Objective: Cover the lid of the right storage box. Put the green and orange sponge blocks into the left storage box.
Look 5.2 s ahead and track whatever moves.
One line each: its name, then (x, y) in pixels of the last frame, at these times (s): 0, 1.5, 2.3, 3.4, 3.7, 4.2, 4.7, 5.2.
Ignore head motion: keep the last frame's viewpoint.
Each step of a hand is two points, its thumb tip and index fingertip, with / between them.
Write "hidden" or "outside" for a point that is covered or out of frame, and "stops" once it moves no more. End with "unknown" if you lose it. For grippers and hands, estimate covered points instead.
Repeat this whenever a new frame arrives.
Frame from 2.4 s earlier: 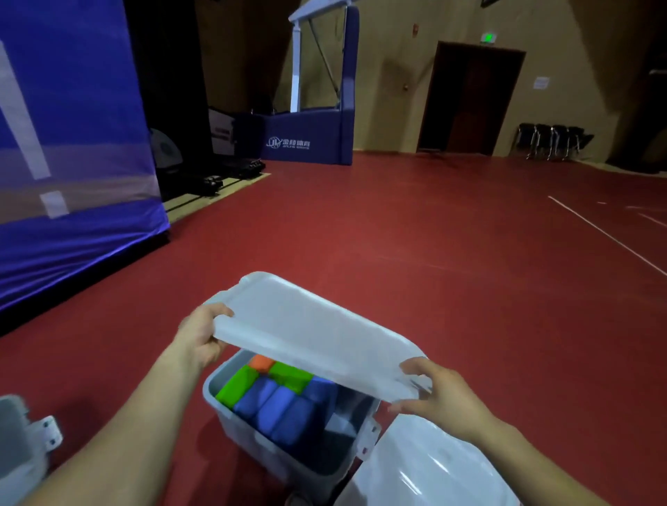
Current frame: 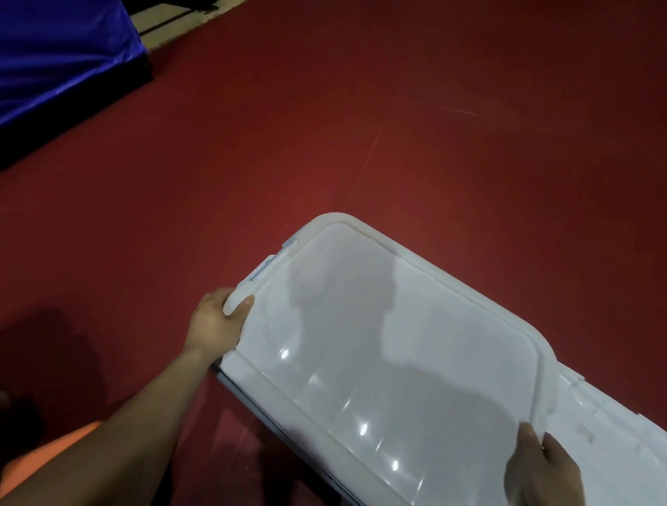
white plastic box lid: (386, 360) (349, 368) (363, 372) (220, 373) stops
left hand: (250, 298)/(242, 299) (268, 271)/(249, 286) (277, 293)/(249, 269) unknown
right hand: (541, 425)/(526, 453) (489, 421)/(500, 463) (483, 423)/(504, 440) unknown

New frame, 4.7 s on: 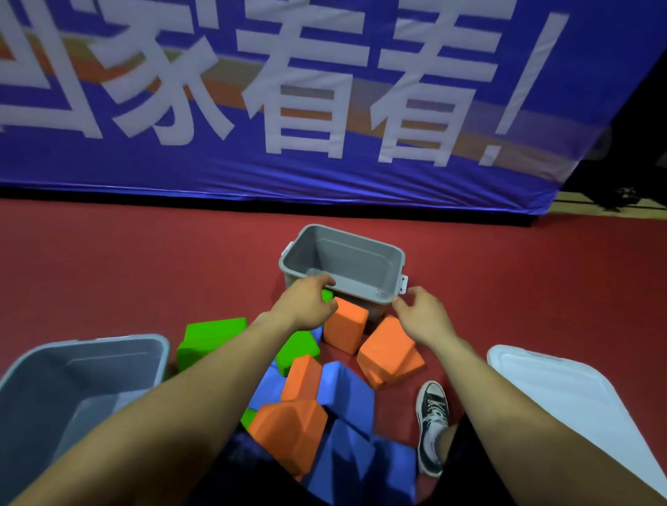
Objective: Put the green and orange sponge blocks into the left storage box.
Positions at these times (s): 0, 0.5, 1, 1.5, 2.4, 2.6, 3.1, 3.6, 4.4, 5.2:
gray storage box: (344, 267) (344, 267) (344, 265) (368, 272) (371, 291) (374, 295) stops
green sponge block: (326, 296) (326, 296) (326, 296) (326, 296) (326, 296) (326, 296) (332, 330) (345, 325) (358, 251) (325, 285)
orange sponge block: (345, 324) (345, 324) (345, 324) (345, 324) (345, 324) (345, 324) (360, 394) (368, 377) (377, 269) (336, 301)
left hand: (332, 299)/(332, 280) (326, 285)/(324, 272) (308, 287)/(313, 285) (329, 299)/(331, 296) (330, 320)/(336, 305) (335, 331)/(342, 321) (328, 342)/(335, 326) (346, 339)/(336, 317) (367, 228)/(349, 237) (332, 273)/(321, 272)
right hand: (396, 298)/(406, 298) (368, 284)/(377, 281) (364, 302)/(360, 297) (387, 320)/(382, 317) (383, 340)/(383, 335) (369, 335)/(366, 325) (352, 394)/(354, 362) (358, 356)/(374, 351) (375, 237)/(381, 258) (340, 283)/(350, 293)

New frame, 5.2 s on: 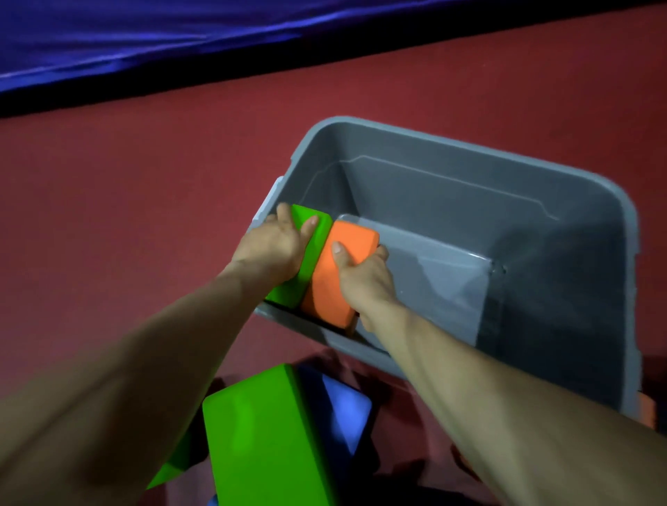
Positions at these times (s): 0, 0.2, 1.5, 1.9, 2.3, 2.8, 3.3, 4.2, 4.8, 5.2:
green sponge block: (300, 254) (314, 244) (301, 254) stops
orange sponge block: outside outside outside outside outside outside hidden (363, 119) (355, 180) (349, 184)
blue sponge block: outside outside outside outside outside outside hidden (416, 142) (384, 205) (388, 192)
left hand: (311, 219)/(285, 216) (320, 242)/(305, 213) outside outside unknown
right hand: (340, 242)/(370, 252) (331, 252)/(361, 265) outside outside outside outside unknown

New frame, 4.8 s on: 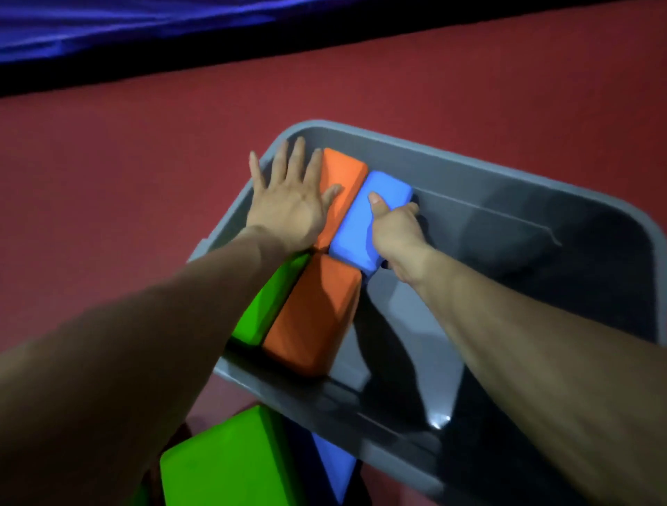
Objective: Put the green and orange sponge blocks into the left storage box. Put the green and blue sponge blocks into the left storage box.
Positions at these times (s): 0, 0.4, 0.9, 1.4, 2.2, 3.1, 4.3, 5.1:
green sponge block: (229, 461) (229, 461) (229, 461) (229, 461) (229, 461) (241, 492) hidden hidden
blue sponge block: (331, 464) (331, 464) (331, 464) (331, 464) (331, 464) (315, 451) hidden hidden
left hand: (331, 185)/(308, 151) (323, 187)/(299, 156) (314, 355)/(252, 238) unknown
right hand: (371, 193)/(394, 212) (344, 225)/(391, 216) (409, 363)/(467, 313) unknown

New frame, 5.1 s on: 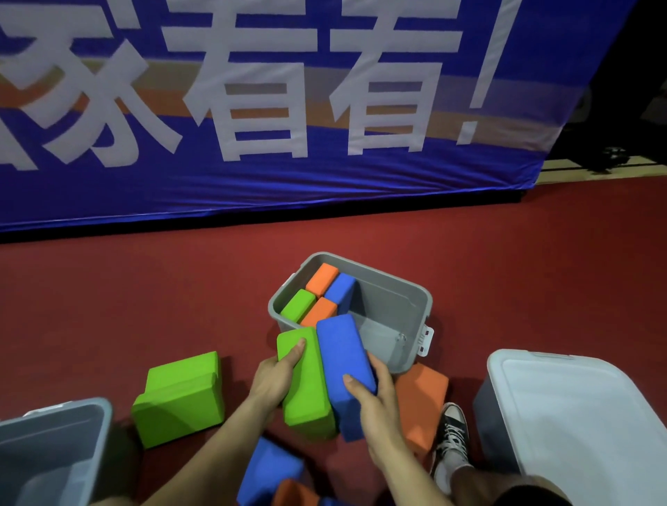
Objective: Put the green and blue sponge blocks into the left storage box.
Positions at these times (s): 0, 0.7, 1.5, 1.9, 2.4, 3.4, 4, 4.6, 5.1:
green sponge block: (305, 381) (339, 308) (343, 303) (337, 316) (333, 321) stops
blue sponge block: (346, 370) (369, 317) (365, 312) (353, 326) (354, 329) (359, 325) stops
orange sponge block: (385, 426) (385, 426) (385, 426) (385, 426) (385, 426) (385, 426) hidden hidden (400, 486)
left hand: (306, 340)/(305, 364) (351, 284)/(344, 300) (356, 289)/(344, 296) (342, 305)/(329, 299) (340, 317)/(325, 300) (353, 422)/(322, 385) (395, 402)/(370, 385) (409, 403)/(389, 401) (408, 422)/(394, 416)
right hand: (341, 382)/(356, 357) (366, 299)/(368, 297) (363, 304)/(377, 305) (348, 321)/(366, 325) (344, 326)/(364, 341) (381, 406)/(408, 409) (422, 399)/(435, 418) (414, 401)/(420, 415) (416, 416)/(424, 430)

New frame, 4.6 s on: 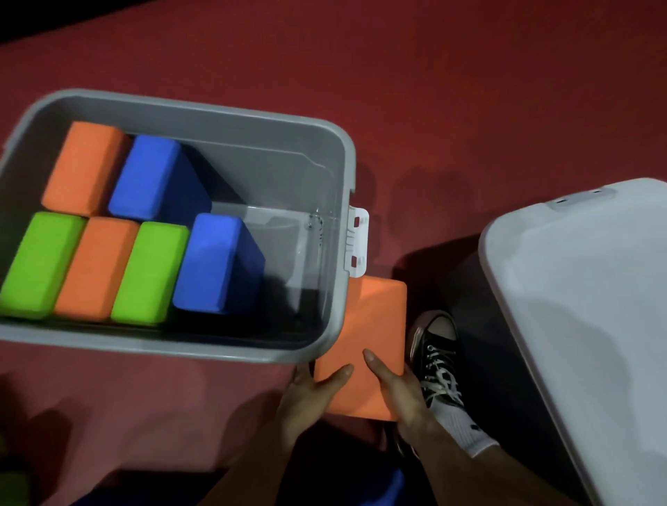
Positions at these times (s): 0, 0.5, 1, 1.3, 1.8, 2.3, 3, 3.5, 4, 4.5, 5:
orange sponge block: (363, 346) (388, 492) hidden hidden outside hidden (147, 14) (228, 96) (217, 109) (193, 108) (214, 171)
orange sponge block: hidden outside outside outside hidden outside outside (172, 88) (168, 91) (147, 96) (185, 162)
left hand: (352, 365)/(319, 348) outside/(331, 468) unknown
right hand: (361, 356)/(372, 354) outside/(399, 472) unknown

